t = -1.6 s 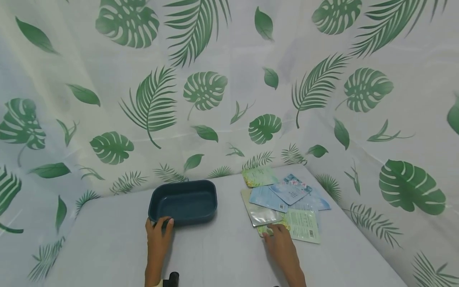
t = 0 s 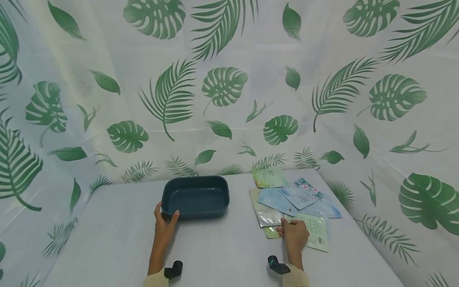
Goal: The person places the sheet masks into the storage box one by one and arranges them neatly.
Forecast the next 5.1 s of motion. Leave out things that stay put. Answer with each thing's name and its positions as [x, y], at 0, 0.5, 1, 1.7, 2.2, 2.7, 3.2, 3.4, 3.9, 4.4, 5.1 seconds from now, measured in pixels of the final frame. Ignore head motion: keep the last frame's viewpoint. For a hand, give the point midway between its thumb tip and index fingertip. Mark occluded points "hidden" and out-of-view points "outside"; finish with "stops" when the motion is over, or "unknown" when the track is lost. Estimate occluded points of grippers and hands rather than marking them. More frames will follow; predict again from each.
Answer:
beige and silver sheet mask: [268, 210] [269, 210] [278, 225] [274, 229] [266, 227] [266, 215] [238, 195] [224, 194] [208, 196] [201, 200] [192, 200]
right hand: [294, 219] [298, 222] [314, 228] [296, 229] [290, 232] [291, 222] [262, 202] [249, 199] [231, 198] [226, 199] [216, 201]

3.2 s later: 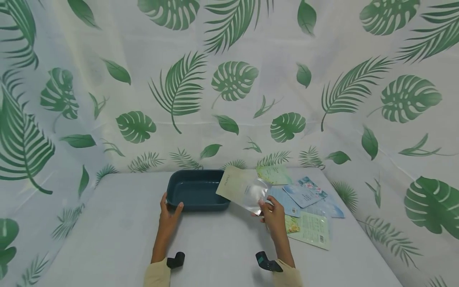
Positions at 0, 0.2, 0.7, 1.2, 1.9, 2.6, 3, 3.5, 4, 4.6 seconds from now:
beige and silver sheet mask: [243, 191] [230, 189] [213, 190] [206, 193] [197, 193] stops
right hand: [267, 198] [253, 195] [236, 193] [230, 194] [221, 195] [222, 196] [231, 195] [250, 199] [283, 208] [307, 212]

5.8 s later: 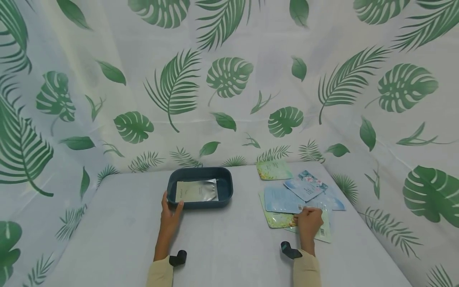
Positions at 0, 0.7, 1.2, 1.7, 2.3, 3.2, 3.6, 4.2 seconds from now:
light blue sheet mask: [284, 200] [285, 204] [282, 206] [281, 207] [280, 206] [262, 191] [251, 181] [226, 186]
right hand: [315, 208] [312, 207] [309, 209] [309, 210] [306, 209] [284, 190] [273, 181] [243, 182]

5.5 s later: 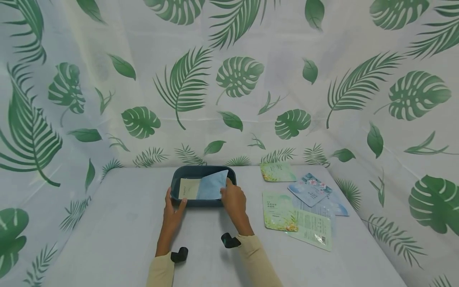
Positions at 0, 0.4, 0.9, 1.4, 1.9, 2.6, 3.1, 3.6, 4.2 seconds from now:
light blue sheet mask: [212, 186] [203, 187] stops
green sheet mask with yellow flowers: [280, 211] [280, 211] [280, 211] [280, 211] [280, 211] [280, 211] [285, 208] [290, 210] [289, 217]
right hand: [232, 183] [222, 187] [221, 189] [236, 185] [256, 193] [287, 209] [292, 208] [300, 208] [299, 211]

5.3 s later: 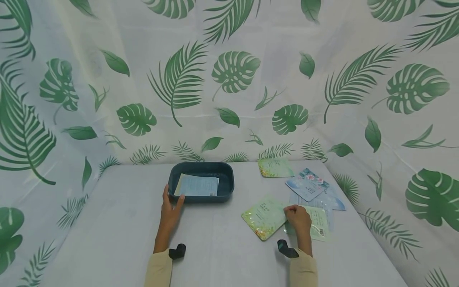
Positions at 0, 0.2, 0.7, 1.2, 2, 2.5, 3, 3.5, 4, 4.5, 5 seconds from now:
green sheet mask with yellow flowers: [265, 218] [265, 218] [266, 215] [265, 205] [227, 182] [219, 180] [196, 186] stops
right hand: [294, 210] [294, 211] [295, 208] [295, 198] [255, 180] [238, 179] [224, 186] [236, 187] [264, 192] [319, 209] [328, 213]

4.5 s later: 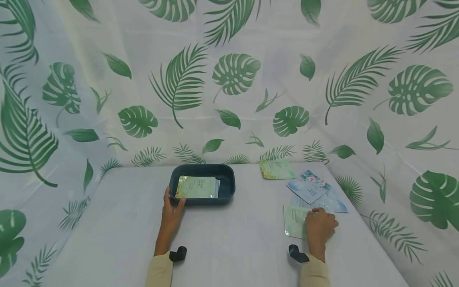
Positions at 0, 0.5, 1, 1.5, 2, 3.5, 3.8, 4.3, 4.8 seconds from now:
pale green sheet mask with printed text: [305, 223] [307, 222] [302, 221] [296, 221] [295, 225] [274, 234] [273, 228] [275, 228] [284, 249]
pale blue sheet mask with printed text: [312, 204] [312, 204] [310, 205] [310, 207] [307, 207] [283, 209] stops
right hand: [320, 211] [330, 215] [325, 216] [320, 219] [314, 220] [294, 221] [290, 211] [291, 211] [295, 227]

